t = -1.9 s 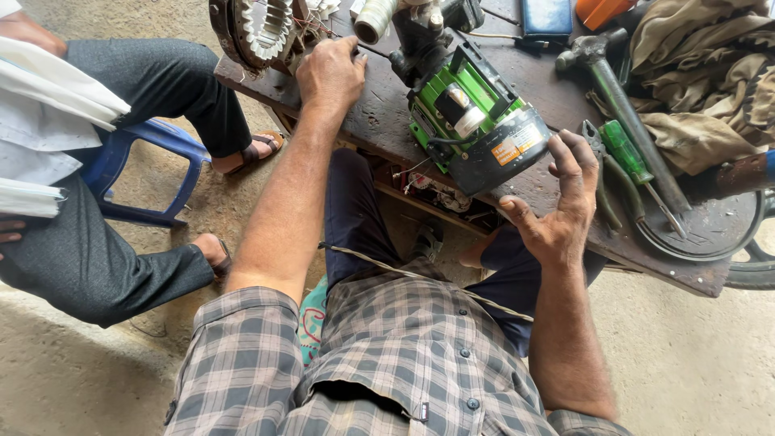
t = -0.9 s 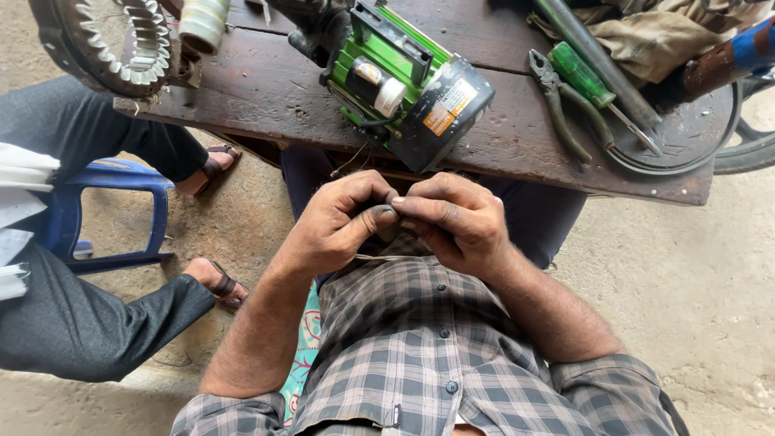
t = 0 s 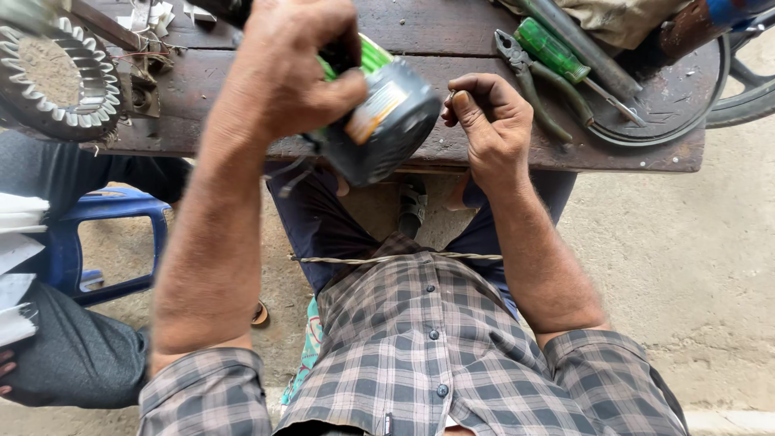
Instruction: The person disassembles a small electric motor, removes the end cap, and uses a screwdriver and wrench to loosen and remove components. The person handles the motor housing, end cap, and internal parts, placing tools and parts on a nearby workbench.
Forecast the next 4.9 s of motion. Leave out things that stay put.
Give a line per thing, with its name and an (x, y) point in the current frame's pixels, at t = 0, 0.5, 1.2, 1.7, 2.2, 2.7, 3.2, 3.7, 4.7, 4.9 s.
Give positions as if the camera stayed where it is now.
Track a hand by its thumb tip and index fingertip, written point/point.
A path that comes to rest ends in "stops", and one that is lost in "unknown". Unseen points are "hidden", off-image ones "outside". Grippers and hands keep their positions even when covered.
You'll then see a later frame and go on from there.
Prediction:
green electric pump motor with dark fan cover: (357, 91) (326, 101) (312, 106) (306, 126) (302, 130) (306, 130) (308, 131) (314, 125) (320, 109) (322, 110)
small metal screw: (452, 93) (395, 126) (386, 118) (385, 134) hidden hidden hidden hidden (310, 118) (307, 118)
left hand: (345, 67)/(335, 63) (355, 102)/(323, 75) (369, 177)/(341, 105) (373, 185)/(347, 124) (372, 190)/(342, 130) (370, 189)/(338, 130) (371, 186)/(339, 127) (360, 180)/(325, 115) (297, 190)/(260, 100) (297, 185)/(258, 97)
right hand: (457, 95)/(453, 85) (402, 128)/(398, 119) (388, 118)/(388, 108) (389, 133)/(389, 123) (382, 144)/(380, 133) (384, 139)/(380, 126) (384, 140)/(378, 125) (373, 130)/(363, 117) (321, 120)/(311, 106) (315, 121)/(308, 105)

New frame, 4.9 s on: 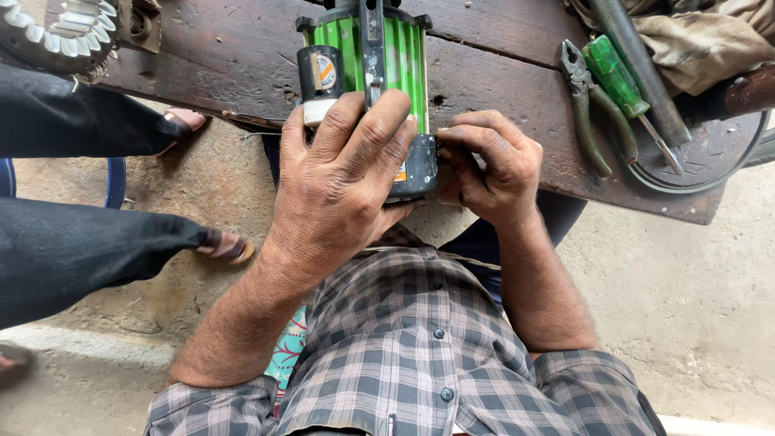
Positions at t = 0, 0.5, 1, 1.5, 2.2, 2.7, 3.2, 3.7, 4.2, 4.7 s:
green electric pump motor with dark fan cover: (369, 91) (357, 93) (362, 94) (371, 97) (374, 105) (375, 107) (376, 114) (375, 118) (368, 120) (366, 129)
small metal screw: (436, 140) (427, 143) (431, 146) hidden hidden hidden hidden hidden (439, 172) hidden
left hand: (408, 211)/(411, 118) (399, 215)/(399, 123) (403, 214)/(404, 122) (411, 212)/(412, 131) (416, 221)/(414, 137) (416, 227)/(418, 142) (414, 229)/(416, 148) (412, 235)/(415, 152) (412, 232)/(410, 152) (405, 241)/(404, 163)
right hand: (440, 143)/(445, 129) (429, 147)/(432, 131) (431, 148)/(438, 134) (433, 148)/(447, 149) (435, 148)/(458, 165) (437, 146)/(450, 157) (441, 159)/(451, 155) (444, 177)/(457, 160) (443, 174)/(451, 162) (444, 168)/(441, 171)

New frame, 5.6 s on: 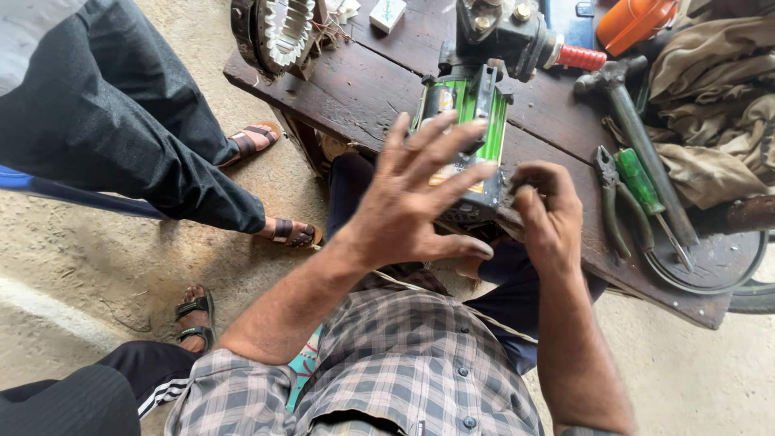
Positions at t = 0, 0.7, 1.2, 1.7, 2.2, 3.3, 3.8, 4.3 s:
green electric pump motor with dark fan cover: (466, 131) (469, 115) (484, 122) (477, 120) (484, 126) (484, 126) (496, 127) (537, 173)
small metal screw: hidden hidden hidden hidden hidden hidden (480, 234) (518, 229)
left hand: (481, 250)/(484, 167) (361, 55)/(345, 44) (371, 60)/(362, 54) (393, 50)/(387, 42) (392, 211)/(395, 203) (495, 273)/(481, 248) (540, 130)/(543, 109) (600, 153)/(615, 118)
right hand: (521, 183)/(524, 164) (465, 201)/(509, 131) (476, 207)/(521, 138) (471, 206)/(513, 135) (499, 249)/(508, 229) (500, 268)/(501, 255) (486, 242)/(477, 234) (565, 273)/(559, 264)

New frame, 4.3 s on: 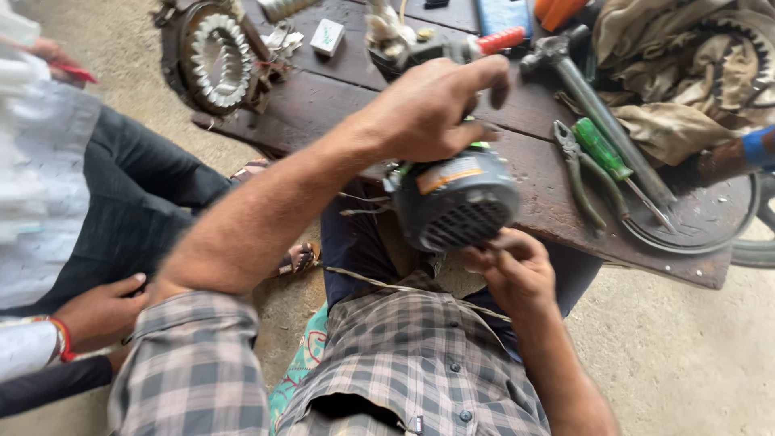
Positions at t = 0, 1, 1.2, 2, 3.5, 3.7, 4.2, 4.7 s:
green electric pump motor with dark fan cover: (446, 163) (459, 123) (457, 128) (482, 137) (486, 142) (479, 138) stops
small metal screw: (445, 220) (522, 193) (524, 196) (545, 193) (549, 194) (550, 195) (552, 201) (552, 202)
left hand: (495, 133)/(497, 97) (431, 52)/(429, 54) (420, 44)/(410, 45) (504, 217)/(560, 140) (508, 219)/(566, 145) (500, 219)/(556, 143) (508, 227)/(551, 152) (503, 225)/(556, 157)
right hand: (503, 256)/(496, 249) (530, 201)/(533, 185) (528, 204)/(536, 190) (542, 202)/(553, 193) (547, 200)/(557, 190) (546, 202)/(557, 193) (550, 207)/(559, 200) (549, 209)/(559, 201)

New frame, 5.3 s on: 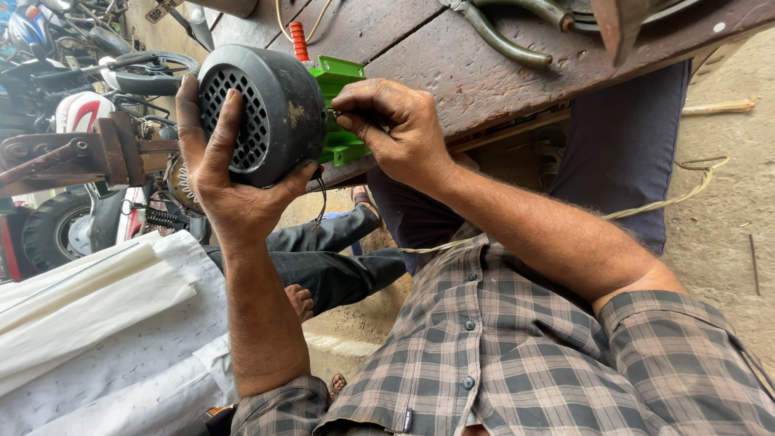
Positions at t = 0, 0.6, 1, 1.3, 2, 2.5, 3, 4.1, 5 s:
left hand: (318, 167)/(242, 104) (325, 169)/(253, 110) (325, 169)/(254, 110) (323, 169)/(254, 111) (321, 170)/(251, 114) (319, 178)/(249, 121) (309, 182)/(242, 122) (308, 181)/(244, 131) (356, 252)/(341, 233)
right hand: (341, 119)/(337, 107) (342, 123)/(338, 110) (340, 123)/(334, 112) (339, 126)/(330, 115) (332, 127)/(324, 114) (332, 137)/(318, 120) (322, 138)/(311, 128) (313, 138)/(323, 134) outside

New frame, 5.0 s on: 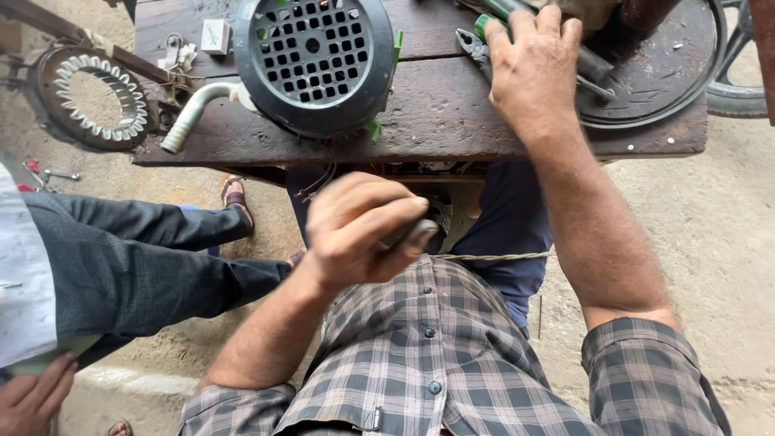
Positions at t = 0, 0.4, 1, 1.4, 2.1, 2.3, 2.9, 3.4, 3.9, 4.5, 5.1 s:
green-handled screwdriver: (533, 51) (538, 60) (527, 63) (495, 93) (502, 89) (503, 89) (501, 81) (498, 79) (497, 85) (489, 90) (496, 100)
left hand: (426, 225)/(416, 201) (467, 205)/(467, 187) (452, 150)/(470, 132) (449, 86)/(472, 81) (458, 83)/(475, 79) (458, 82)/(475, 78) (457, 78)/(473, 72) (461, 78)/(475, 74) (455, 71)/(470, 68) (445, 76)/(464, 68) (459, 118)/(472, 95)
right hand: (512, 52)/(504, 30) (505, 67)/(512, 22) (524, 92)/(575, 71) (547, 119)/(570, 98) (563, 110)/(569, 93) (563, 109)/(569, 92) (565, 101)/(567, 85) (546, 117)/(570, 73) (550, 121)/(567, 87) (542, 109)/(543, 89) (535, 115)/(528, 101)

